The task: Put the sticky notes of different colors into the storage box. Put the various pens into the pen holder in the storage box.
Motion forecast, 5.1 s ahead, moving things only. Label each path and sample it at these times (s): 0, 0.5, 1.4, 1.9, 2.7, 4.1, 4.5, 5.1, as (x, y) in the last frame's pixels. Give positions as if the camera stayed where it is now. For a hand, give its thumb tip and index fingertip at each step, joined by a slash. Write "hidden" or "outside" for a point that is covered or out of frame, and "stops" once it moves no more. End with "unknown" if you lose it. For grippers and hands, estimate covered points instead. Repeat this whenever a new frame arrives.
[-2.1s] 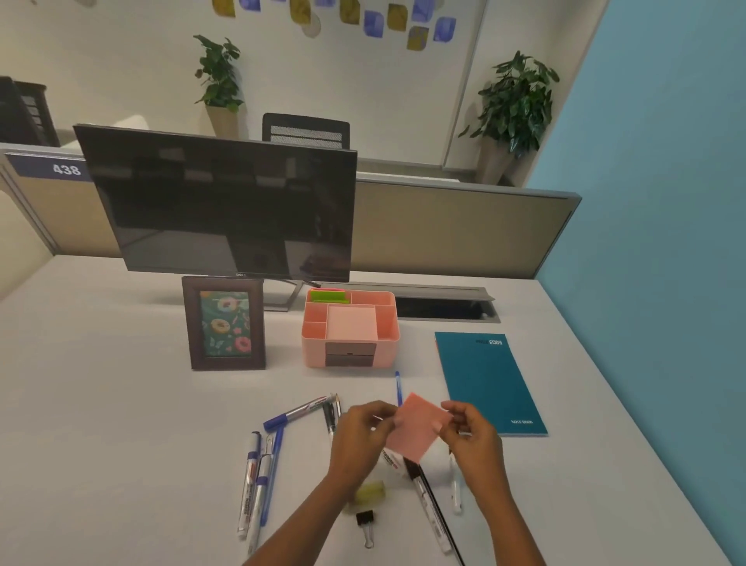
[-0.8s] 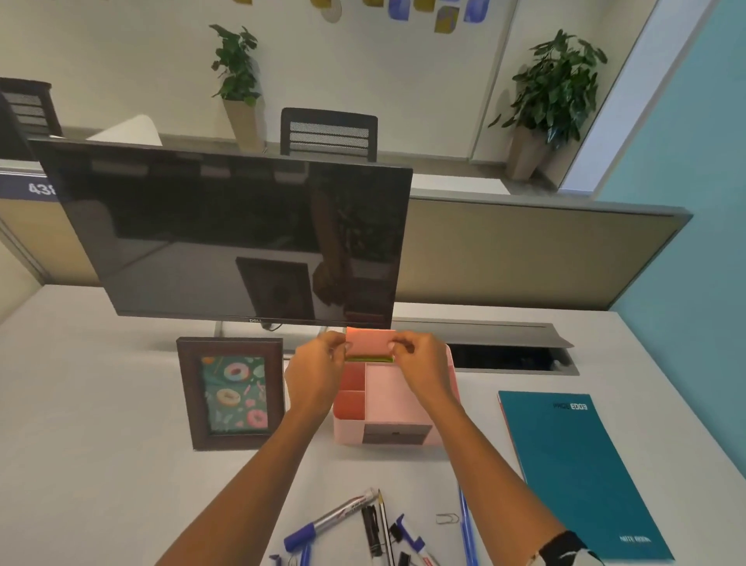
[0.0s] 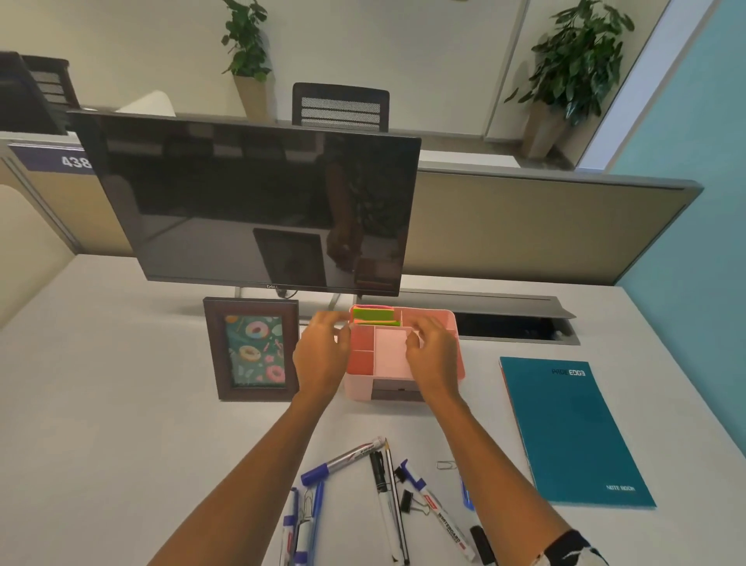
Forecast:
black-capped white marker: (484, 549) (484, 549) (484, 549) (478, 532) (470, 449) (449, 342) stops
black-capped white marker: (386, 504) (386, 504) (386, 504) (386, 504) (383, 496) (414, 343) (438, 316) (446, 327)
left hand: (349, 319)/(347, 314) (362, 435)/(368, 430) (401, 518)/(378, 518) (401, 507)/(382, 516) (388, 509)/(380, 515) (423, 353)/(412, 352) (445, 321)/(431, 317) (445, 335)/(430, 330)
right hand: (409, 329)/(410, 314) (391, 438)/(380, 423) (428, 562)/(414, 545) (480, 557)/(487, 529) (471, 447)/(477, 440) (453, 331)/(458, 330) (487, 338)/(488, 332) (552, 491)/(559, 487)

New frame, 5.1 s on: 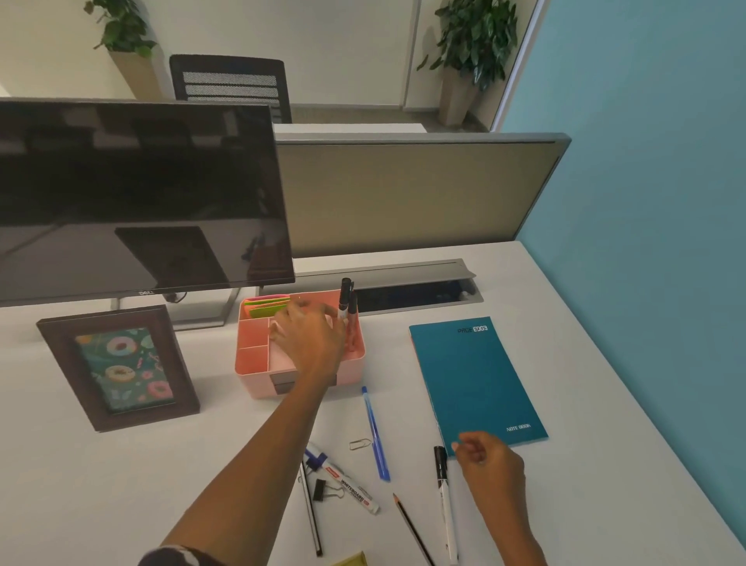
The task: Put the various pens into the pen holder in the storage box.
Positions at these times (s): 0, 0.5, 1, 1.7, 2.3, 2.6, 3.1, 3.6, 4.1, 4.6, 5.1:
black-capped white marker: (344, 307) (344, 316) (336, 326) stops
black-capped white marker: (446, 503) (443, 483) (435, 480) (381, 372) (350, 317) (350, 321) (347, 325) (340, 326) stops
white marker with blue band: (343, 478) (343, 478) (343, 478) (343, 478) (348, 488) (339, 488) (336, 486) (336, 483) (318, 463) (346, 402) (354, 307)
marker with blue cap: (226, 488) (226, 488) (226, 488) (226, 488) (226, 488) (226, 488) (226, 488) (226, 488) (226, 488) (242, 474) (245, 470)
left hand: (342, 315)/(328, 312) (350, 314)/(333, 315) (329, 316)/(319, 309) (335, 438)/(312, 455) (334, 451)/(309, 462) (329, 454)/(308, 459) (323, 457)/(307, 460) (323, 456)/(308, 461) (236, 485)/(231, 491) (232, 484)/(224, 468) (233, 479)/(232, 468)
right hand: (455, 446)/(462, 441) (428, 455)/(440, 454) (422, 456)/(432, 453) (377, 344)/(384, 338) (353, 293)/(359, 287) (349, 313)/(358, 305) (347, 311)/(356, 306) (350, 387)/(353, 383) (314, 469)/(324, 462) (341, 405)/(346, 398) (352, 305)/(361, 302)

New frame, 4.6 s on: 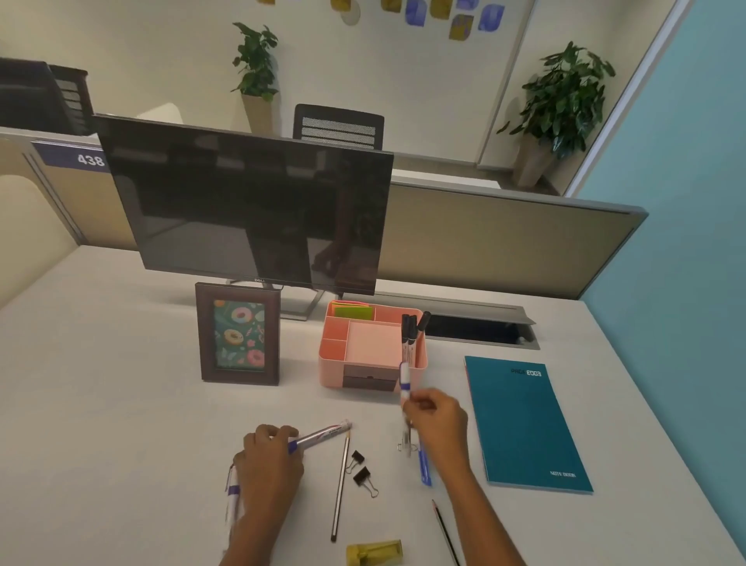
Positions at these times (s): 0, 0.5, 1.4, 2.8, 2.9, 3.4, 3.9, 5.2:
white marker with blue band: (406, 403) (425, 323) (418, 338) hidden hidden hidden hidden (409, 348)
marker with blue cap: (315, 438) (317, 434) (318, 412) (409, 350) (416, 340) (415, 339) (407, 336) (407, 337)
white marker with blue band: (232, 504) (232, 504) (232, 504) (232, 504) (232, 504) (246, 515) (245, 510) (318, 428)
left hand: (298, 449)/(293, 435) (299, 445)/(299, 437) (312, 421)/(305, 409) (257, 449)/(251, 434) (246, 465)/(233, 452) (244, 490)/(221, 490) (237, 483)/(226, 488) (295, 428)/(286, 431)
right hand: (404, 401)/(408, 397) (426, 319)/(433, 319) (416, 346)/(431, 344) (407, 350)/(415, 347) (417, 337)/(424, 334) (414, 344)/(421, 343) (404, 343)/(415, 343) (301, 440)/(310, 430)

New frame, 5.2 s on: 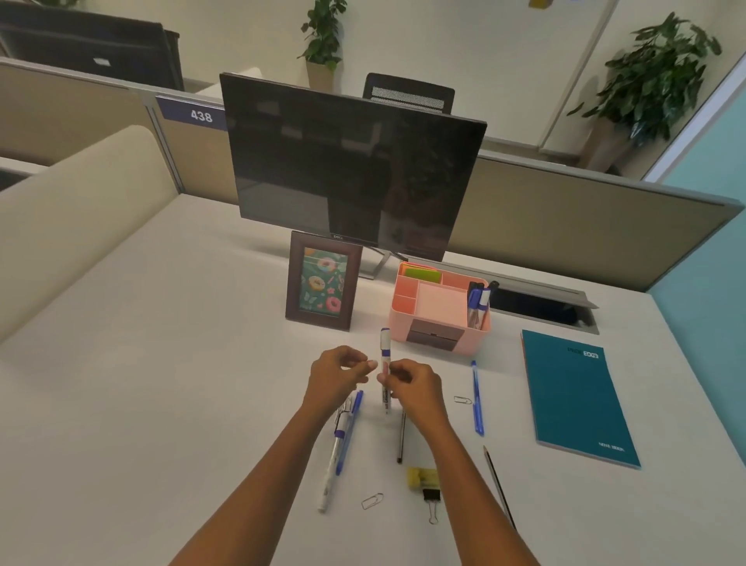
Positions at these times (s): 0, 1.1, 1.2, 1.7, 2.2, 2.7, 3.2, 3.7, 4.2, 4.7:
white marker with blue band: (386, 370) (485, 304) (485, 302) (483, 304) (483, 304) hidden hidden hidden hidden hidden
white marker with blue band: (333, 459) (343, 444) (347, 431) (365, 394) (396, 369) (485, 303) stops
blue ballpoint pen: (350, 432) (350, 432) (350, 432) (350, 432) (350, 432) (350, 432) (355, 428) (356, 426) (363, 397) (391, 285)
left hand: (375, 362)/(365, 364) (350, 413)/(339, 412) (356, 408)/(342, 408) (374, 372)/(363, 372) (399, 354)/(398, 351) (364, 404)/(344, 403) (365, 418)/(342, 412) (363, 416)/(344, 412) (365, 387)/(357, 393) (390, 282)/(383, 282)
right hand: (379, 373)/(385, 367) (480, 308)/(490, 308) (479, 307)/(487, 310) (474, 321)/(475, 320) (392, 370)/(397, 364) (481, 302)/(489, 302) (477, 309)/(484, 315) (473, 309)/(481, 315) (487, 357)/(493, 356) (475, 425)/(481, 418)

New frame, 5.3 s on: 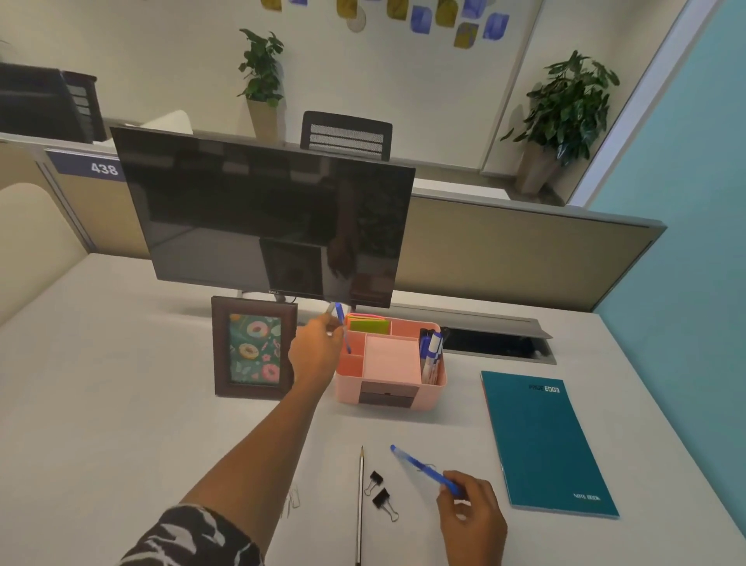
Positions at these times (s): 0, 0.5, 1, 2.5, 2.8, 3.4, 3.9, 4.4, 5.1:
blue ballpoint pen: (427, 470) (402, 407) (369, 317) (345, 332) stops
striped pencil: (360, 505) (360, 505) (360, 505) (359, 505) (355, 506) (325, 357) (341, 343) (332, 360) (334, 365)
striped pencil: hidden hidden hidden (469, 565) outside (458, 563) (457, 560) (457, 560) (388, 490)
left hand: (341, 320)/(336, 320) (336, 331)/(334, 329) (332, 336)/(328, 335) (354, 523)/(344, 516) (351, 536)/(342, 528) (332, 368)/(324, 367) (351, 352)/(340, 356) (339, 365)/(332, 366) (389, 498)/(388, 498)
right hand: (436, 495)/(443, 478) (415, 405)/(425, 388) (380, 298)/(387, 287) outside/(469, 565) outside outside/(460, 560) outside/(463, 553) outside/(463, 555) (390, 500)/(386, 490)

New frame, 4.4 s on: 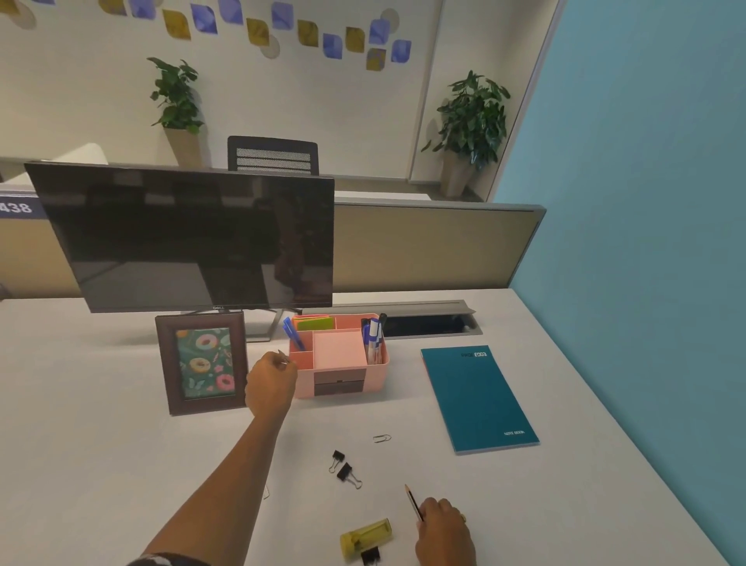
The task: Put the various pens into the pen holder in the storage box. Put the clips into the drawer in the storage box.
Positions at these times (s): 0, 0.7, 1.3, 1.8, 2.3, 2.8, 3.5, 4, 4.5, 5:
striped pencil: (416, 506) (349, 457) (311, 414) (308, 335) (309, 324) (290, 347) stops
yellow tube-shaped sharpener: (366, 538) (366, 538) (366, 538) (366, 538) (366, 538) (366, 538) (358, 541) (345, 454) (325, 354) (320, 337)
left hand: (291, 360)/(284, 363) (348, 460)/(347, 462) (300, 411)/(299, 406) (301, 469)/(295, 438) (316, 499)/(300, 465) (315, 496)/(299, 459) (322, 503)/(310, 475) (331, 458)/(328, 442) (317, 360)/(317, 349) (323, 338)/(320, 335)
right hand: (419, 511)/(420, 501) (349, 463)/(346, 457) (299, 409)/(302, 403) (302, 322)/(308, 319) (303, 311)/(309, 308) (307, 344)/(307, 340) (356, 542)/(343, 511) (338, 455)/(348, 448) (330, 348)/(332, 347) (325, 333)/(327, 336)

